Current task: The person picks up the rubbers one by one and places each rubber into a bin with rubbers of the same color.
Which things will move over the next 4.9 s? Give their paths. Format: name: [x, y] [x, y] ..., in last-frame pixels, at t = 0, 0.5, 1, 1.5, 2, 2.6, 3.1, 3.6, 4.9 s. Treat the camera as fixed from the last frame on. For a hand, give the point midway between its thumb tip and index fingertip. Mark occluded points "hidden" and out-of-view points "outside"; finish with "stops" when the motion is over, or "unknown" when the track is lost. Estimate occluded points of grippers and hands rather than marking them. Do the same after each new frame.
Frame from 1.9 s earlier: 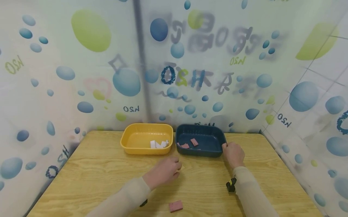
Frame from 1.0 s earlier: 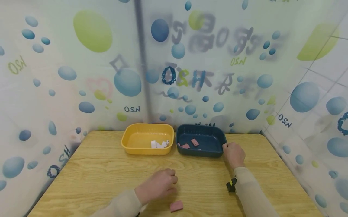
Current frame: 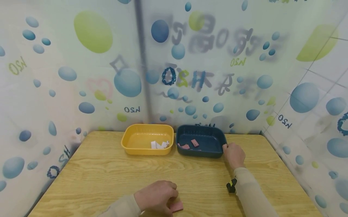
pink rubber eraser: [177, 207] [177, 206] [177, 204] [177, 199] [178, 194] [180, 184] [183, 179] [185, 173] [189, 160]
left hand: [169, 209] [168, 207] [168, 204] [169, 200] [171, 196] [173, 187] [176, 181] [179, 175] [184, 164]

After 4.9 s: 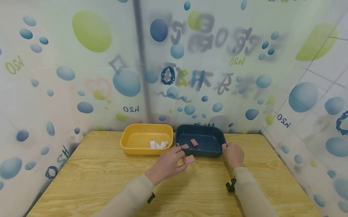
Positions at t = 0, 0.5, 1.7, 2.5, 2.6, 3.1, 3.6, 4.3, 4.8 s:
pink rubber eraser: [189, 160] [189, 153] [192, 147] [192, 145] [192, 145] [191, 146] [190, 147] [190, 145] [192, 144]
left hand: [183, 164] [184, 158] [186, 148] [188, 147] [187, 147] [187, 147] [187, 148] [188, 147] [191, 146]

